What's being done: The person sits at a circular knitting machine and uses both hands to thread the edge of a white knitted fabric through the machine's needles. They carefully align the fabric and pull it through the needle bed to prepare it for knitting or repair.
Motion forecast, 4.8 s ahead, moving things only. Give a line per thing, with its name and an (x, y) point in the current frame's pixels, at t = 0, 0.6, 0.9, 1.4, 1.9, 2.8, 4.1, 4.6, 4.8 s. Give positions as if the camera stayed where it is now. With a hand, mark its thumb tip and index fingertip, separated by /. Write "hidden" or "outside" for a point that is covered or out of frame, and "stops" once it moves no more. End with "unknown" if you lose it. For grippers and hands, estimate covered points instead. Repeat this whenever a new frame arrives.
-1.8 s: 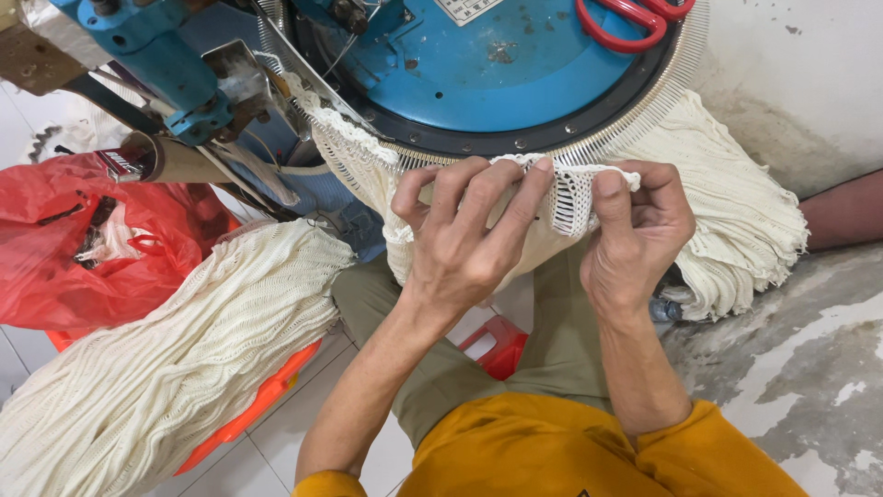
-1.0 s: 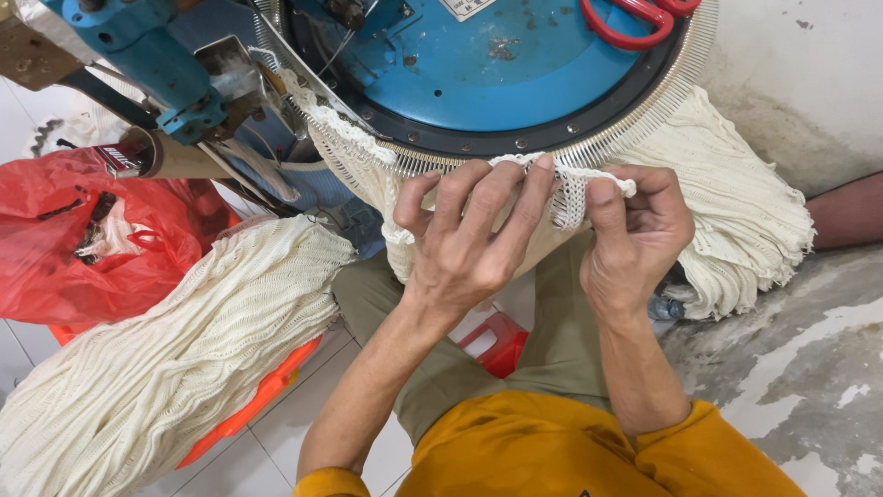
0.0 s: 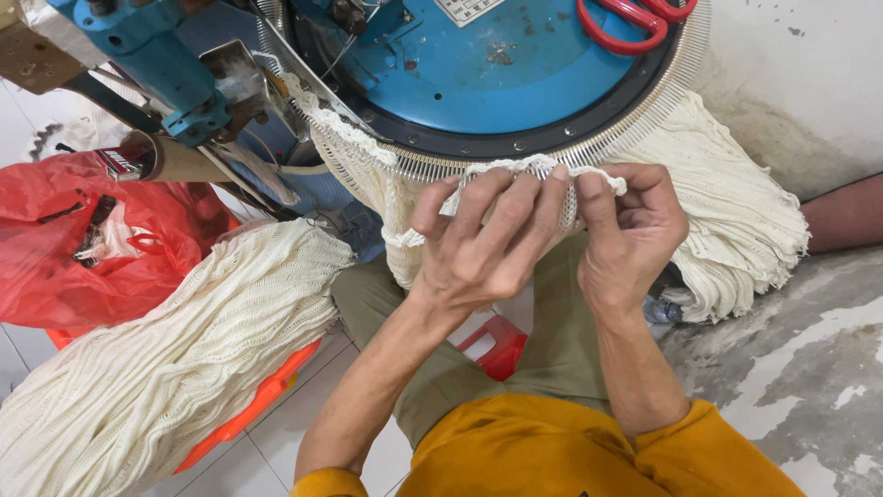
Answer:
left hand: (559, 180)/(560, 166) (537, 169)/(561, 158) (541, 168)/(558, 159) (540, 167)/(558, 163) (546, 172)/(556, 158) (544, 170)/(556, 162) (569, 166)/(572, 162) (564, 159)/(570, 158) (570, 158)/(568, 160)
right hand: (589, 174)/(604, 179) (635, 176)/(634, 190) (634, 191)/(628, 206) (639, 183)/(632, 200) (627, 178)/(628, 194) (627, 187)/(624, 196) (618, 165)/(634, 167) stops

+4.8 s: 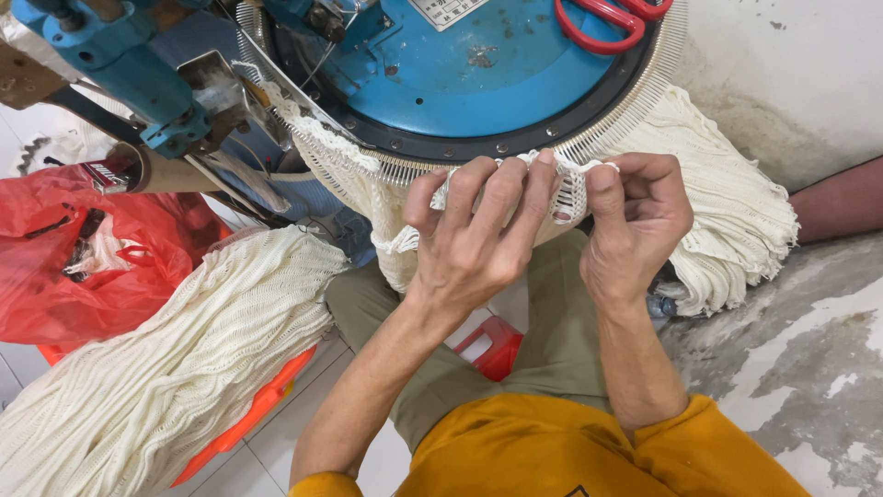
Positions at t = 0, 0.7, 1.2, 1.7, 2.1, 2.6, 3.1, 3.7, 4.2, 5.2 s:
white knitted fabric panel: (395, 211) (403, 212) (401, 210) (406, 210) (404, 211) (404, 214) (404, 214) (405, 213) (408, 214) (413, 216)
left hand: (548, 159)/(546, 162) (560, 174)/(562, 164) (555, 177)/(556, 162) (566, 173)/(567, 164) (554, 168)/(563, 156) (558, 170)/(562, 158) (579, 175)/(564, 161) (563, 172)/(567, 161) (567, 167)/(566, 162) (571, 170)/(575, 164)

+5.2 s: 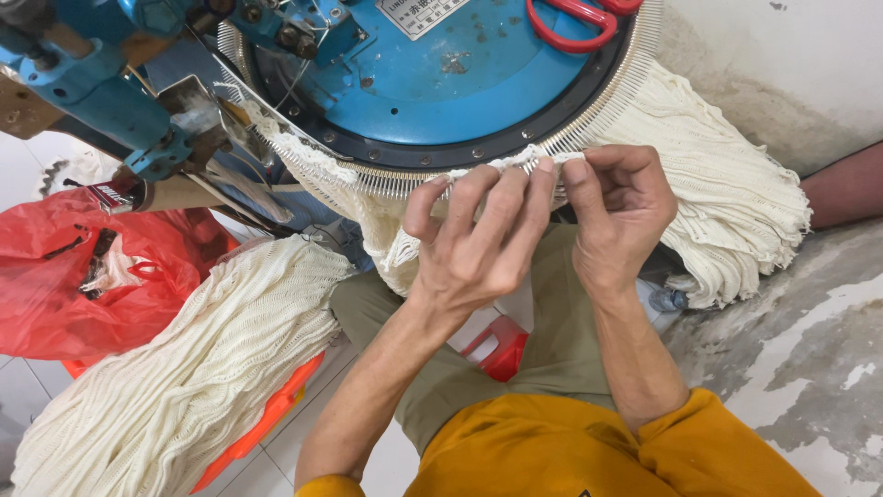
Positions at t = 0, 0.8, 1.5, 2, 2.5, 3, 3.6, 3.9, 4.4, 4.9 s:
right hand: (573, 161)/(592, 160) (577, 165)/(592, 166) (578, 168)/(596, 170) (574, 154)/(591, 157) (577, 171)/(575, 168) (590, 167)/(588, 184) (581, 166)/(581, 180) (580, 164)/(585, 178) (577, 160)/(581, 171) (592, 165)/(591, 181)

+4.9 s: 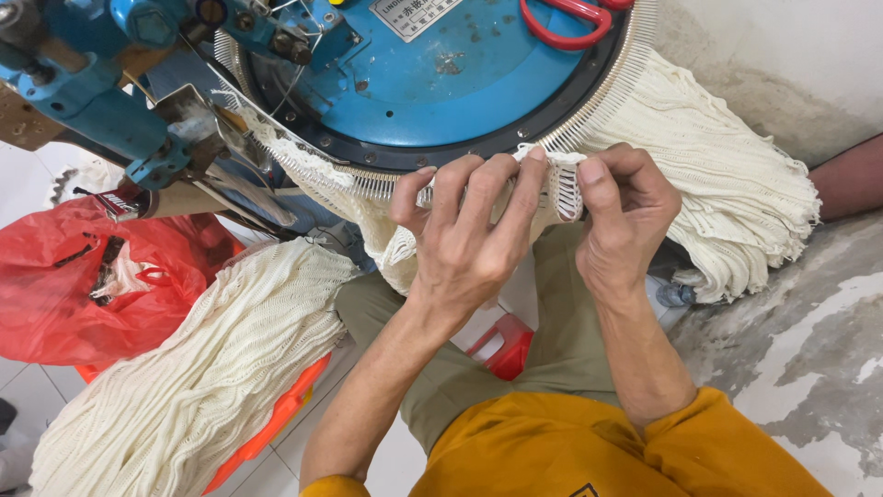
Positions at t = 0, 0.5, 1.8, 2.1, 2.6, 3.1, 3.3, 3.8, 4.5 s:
white knitted fabric panel: (386, 224) (389, 223) (397, 220) (397, 221) (400, 219) (402, 217) (404, 215) stops
left hand: (521, 167)/(537, 159) (548, 157)/(536, 161) (544, 164)/(554, 141) (543, 168)/(555, 141) (546, 169)/(567, 150) (548, 172)/(565, 132) (542, 174)/(565, 131) (549, 168)/(565, 129) (552, 156)/(562, 126)
right hand: (588, 164)/(588, 180) (583, 160)/(587, 176) (579, 160)/(580, 169) (580, 164)/(579, 166) (575, 154)/(572, 164) (578, 165)/(571, 168) (580, 164)/(580, 163) stops

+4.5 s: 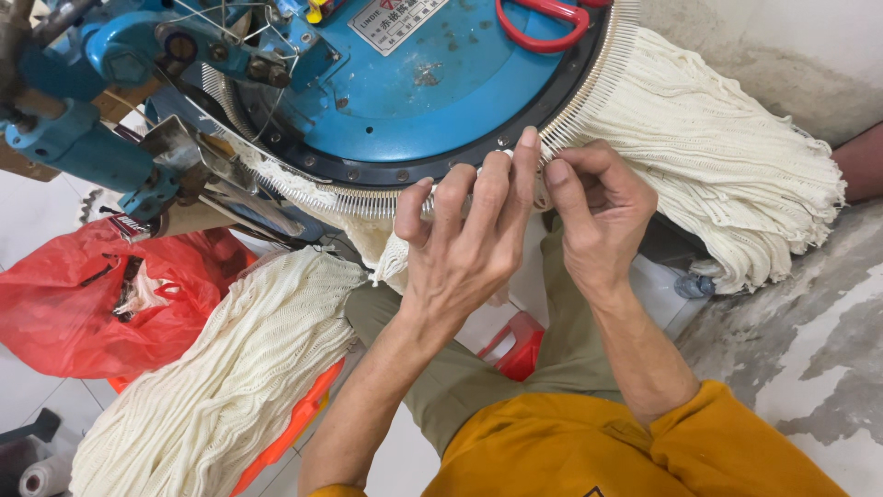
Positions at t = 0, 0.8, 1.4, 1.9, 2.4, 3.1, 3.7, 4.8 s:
white knitted fabric panel: (386, 233) (391, 236) (416, 224) (421, 225) (432, 236) (408, 239) (438, 248) (368, 259)
left hand: (520, 167)/(526, 137) (490, 206)/(436, 213) (478, 246)/(456, 227) (417, 299)/(378, 298) (457, 332)/(452, 319) (435, 278)/(441, 279) (385, 237)/(364, 182) (332, 261)/(336, 269)
right hand: (553, 162)/(554, 168) (547, 185)/(492, 150) (501, 193)/(424, 167) (412, 322)/(403, 289) (459, 309)/(480, 307) (513, 273)/(517, 274) (517, 269)/(540, 260) (442, 259)/(448, 241)

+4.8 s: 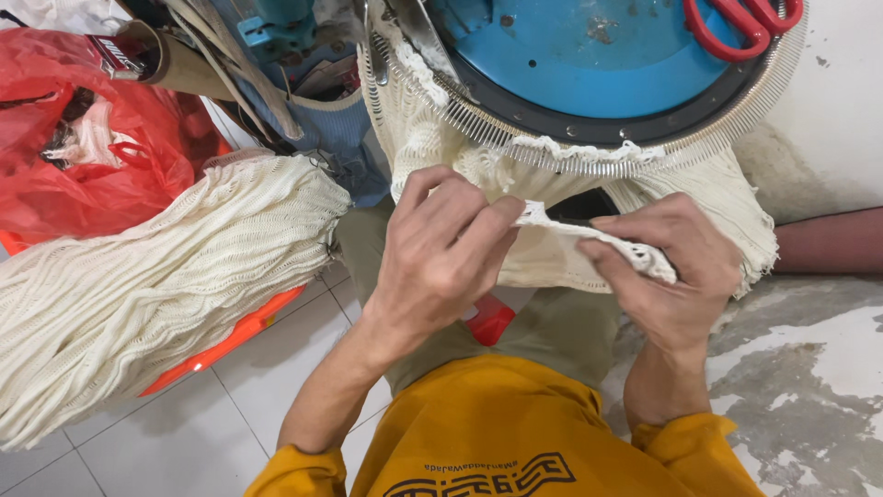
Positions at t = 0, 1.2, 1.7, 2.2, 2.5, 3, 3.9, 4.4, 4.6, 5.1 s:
white knitted fabric panel: (524, 207) (513, 200) (503, 199) (498, 199) (498, 198) (491, 193) (488, 176) (478, 163) (477, 158) (475, 154)
left hand: (507, 198)/(514, 208) (491, 195)/(485, 205) (467, 180)/(475, 206) (467, 203)/(481, 219) (454, 201)/(473, 216) (441, 218)/(464, 223) (482, 177)/(490, 187) (480, 169)/(499, 171) (479, 169)/(498, 166) (486, 157)/(496, 163)
right hand: (582, 229)/(606, 215) (618, 197)/(622, 201) (593, 195)/(598, 192) (575, 204)/(576, 199) (579, 212)/(590, 204) (586, 201)/(593, 211) (553, 195)/(564, 198) (567, 164)/(553, 176) (568, 163)/(552, 172) (575, 161)/(556, 169)

